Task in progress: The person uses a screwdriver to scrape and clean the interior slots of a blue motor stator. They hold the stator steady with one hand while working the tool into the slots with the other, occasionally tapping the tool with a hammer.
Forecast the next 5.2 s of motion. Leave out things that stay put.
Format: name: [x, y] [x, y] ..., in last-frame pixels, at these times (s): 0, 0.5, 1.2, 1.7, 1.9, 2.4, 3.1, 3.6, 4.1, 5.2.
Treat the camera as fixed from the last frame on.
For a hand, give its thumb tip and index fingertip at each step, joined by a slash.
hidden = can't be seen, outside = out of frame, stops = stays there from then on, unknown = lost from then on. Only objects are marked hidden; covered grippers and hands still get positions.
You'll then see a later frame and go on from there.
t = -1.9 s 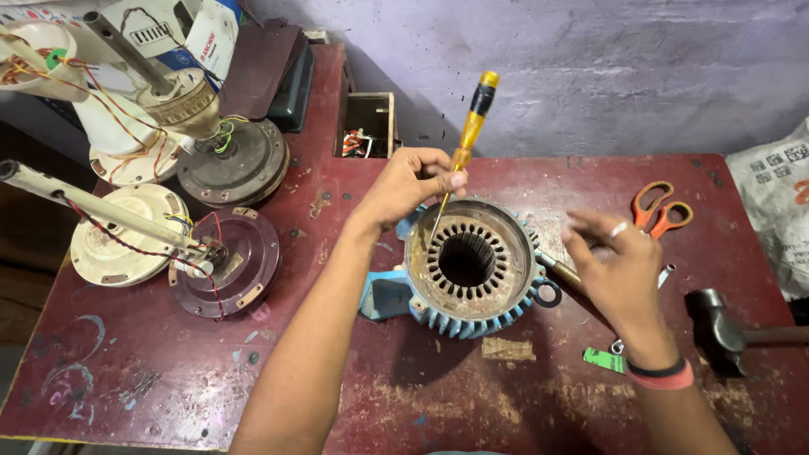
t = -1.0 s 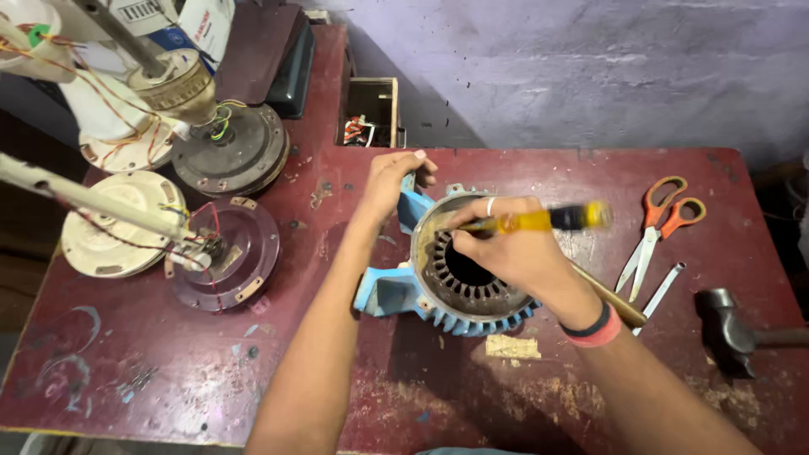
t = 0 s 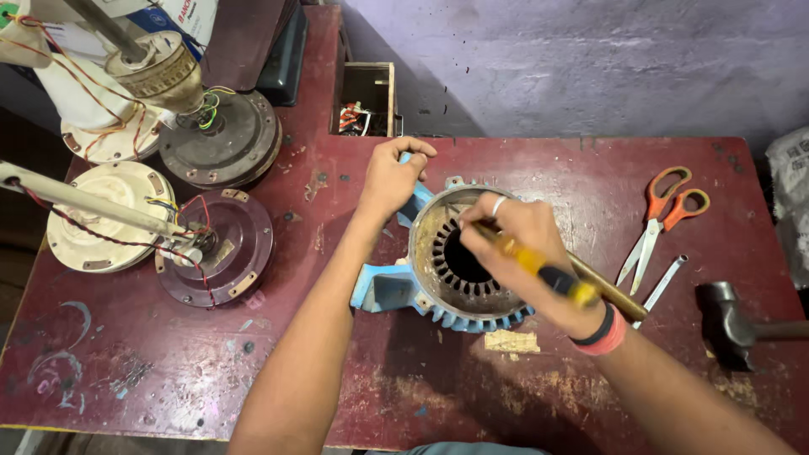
yellow and black screwdriver: [512, 249] [517, 236] [515, 240] [529, 257] [513, 247] [467, 185] [437, 178] [448, 169] [450, 153] [425, 182]
left hand: [422, 158]/[433, 155] [422, 157]/[433, 156] [420, 157]/[431, 155] [420, 156]/[431, 155] [422, 157]/[432, 156] [422, 157]/[432, 156] [420, 154]/[431, 153] [420, 163]/[421, 146] [407, 169]/[399, 145] [404, 162]/[413, 147]
right hand: [466, 236]/[464, 233] [469, 231]/[466, 229] [459, 230]/[457, 225] [459, 265]/[457, 258] [452, 270]/[448, 258] [431, 239]/[441, 240] [417, 223]/[431, 230] [420, 221]/[433, 217] [419, 219]/[434, 219] [412, 232]/[422, 238]

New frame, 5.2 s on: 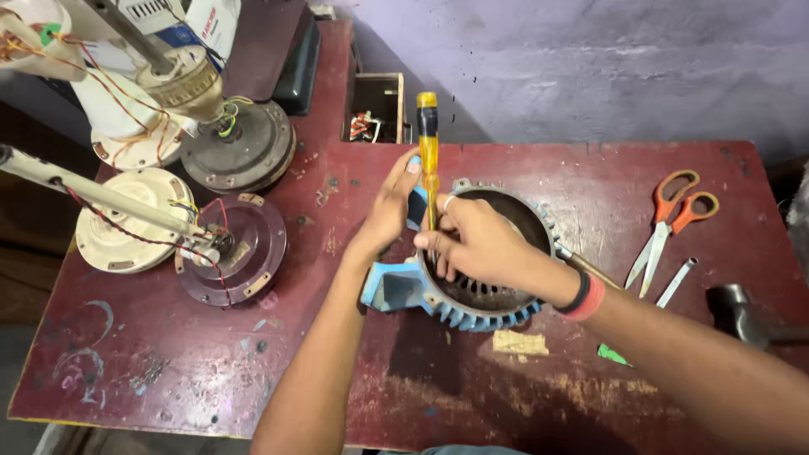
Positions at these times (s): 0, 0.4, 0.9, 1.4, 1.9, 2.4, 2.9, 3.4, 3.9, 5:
yellow and black screwdriver: [431, 179] [441, 158] [446, 166] [561, 322] [526, 355] [541, 341] [548, 342] [564, 347] [545, 336] [551, 346]
right hand: [418, 227]/[428, 234] [420, 219]/[429, 216] [425, 234]/[434, 231] [502, 311]/[493, 297] [472, 318]/[473, 304] [491, 322]/[482, 305] [487, 321]/[485, 308] [496, 323]/[496, 314] [488, 315]/[496, 310] [487, 320]/[486, 315]

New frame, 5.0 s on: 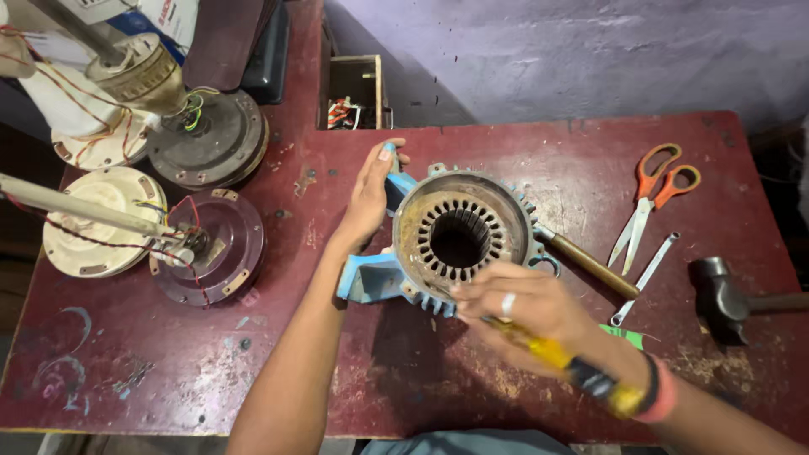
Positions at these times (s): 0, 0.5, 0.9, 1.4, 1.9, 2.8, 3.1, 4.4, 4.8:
yellow and black screwdriver: [533, 344] [521, 340] [509, 335] [512, 345] [499, 330] [531, 353] [537, 350] [535, 353] [519, 331]
right hand: [469, 319]/[467, 314] [451, 310]/[459, 303] [448, 310]/[457, 300] [445, 310]/[444, 294] [445, 308]/[453, 299] [463, 309]/[467, 311] [463, 312]/[467, 305] [465, 312]/[472, 307] [452, 307]/[460, 298]

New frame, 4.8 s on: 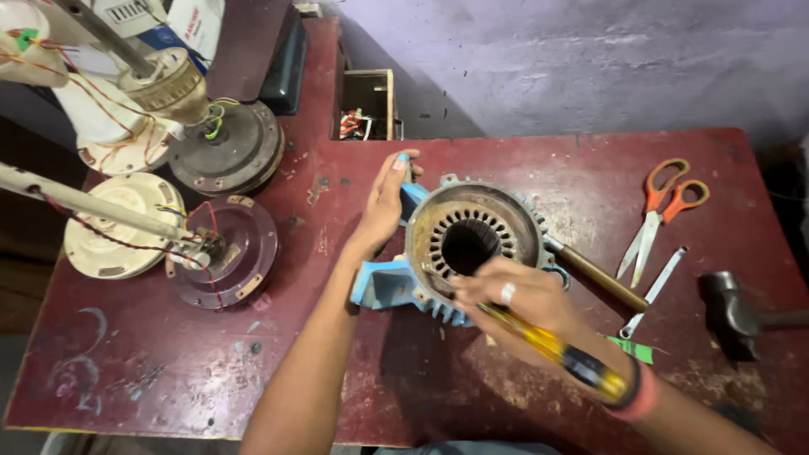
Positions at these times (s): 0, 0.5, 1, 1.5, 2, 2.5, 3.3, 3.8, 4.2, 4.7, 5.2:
yellow and black screwdriver: [528, 334] [520, 339] [523, 342] [515, 354] [536, 339] [512, 341] [508, 345] [520, 360] [509, 367] [490, 347] [509, 351]
left hand: [399, 164]/[419, 158] [398, 164]/[417, 158] [399, 162]/[418, 155] [400, 163]/[419, 156] [400, 163]/[419, 157] [397, 163]/[417, 158] [397, 163]/[417, 158] [410, 202]/[402, 163] [427, 284]/[409, 220] [428, 282]/[415, 216] [429, 280]/[414, 215]
right hand: [463, 310]/[471, 301] [458, 304]/[465, 296] [457, 310]/[465, 301] [454, 306]/[454, 292] [497, 330]/[482, 311] [469, 315]/[481, 313] [467, 325]/[477, 311] [468, 326]/[479, 318] [463, 328]/[469, 320] [456, 319]/[463, 309] [464, 320]/[474, 313]

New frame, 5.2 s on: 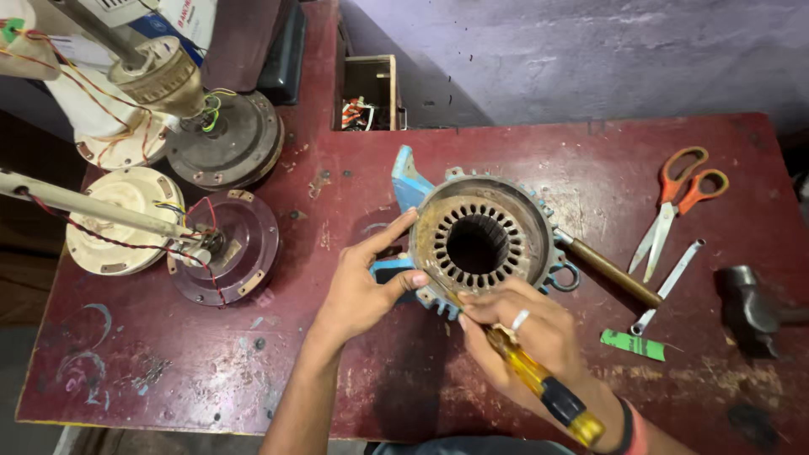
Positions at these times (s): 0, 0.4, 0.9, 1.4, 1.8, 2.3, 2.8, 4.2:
yellow and black screwdriver: [512, 354] [507, 346] [521, 360] [525, 344] [513, 345] [497, 346] [507, 366] [487, 339]
left hand: [430, 279]/[415, 212] [419, 268]/[413, 211] [410, 257]/[409, 211] stops

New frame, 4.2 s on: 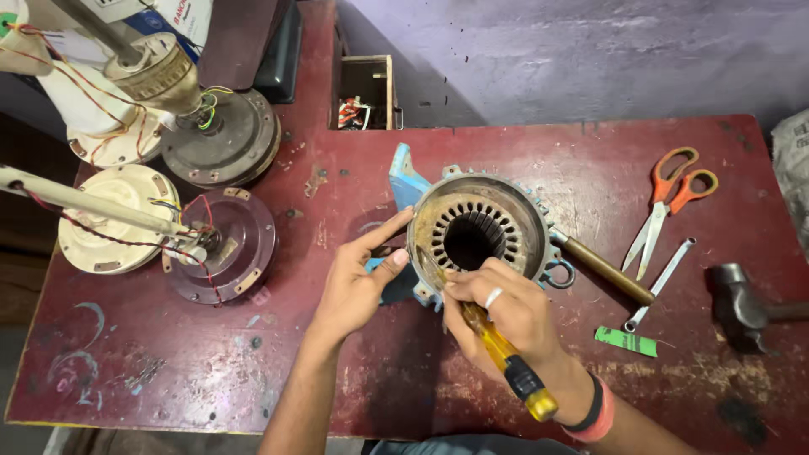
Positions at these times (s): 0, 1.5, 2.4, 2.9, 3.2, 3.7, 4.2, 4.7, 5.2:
yellow and black screwdriver: [488, 334] [483, 178] [420, 174] [413, 184] [425, 164] [429, 161] [418, 169] [435, 150] [432, 158]
right hand: [456, 307]/[467, 301] [450, 214]/[459, 201] [416, 221]/[425, 223] [419, 222]/[419, 220] [422, 223]/[422, 219] [427, 217]/[429, 214] [425, 229]/[423, 228] [429, 219]/[427, 221] [424, 218]/[426, 216]

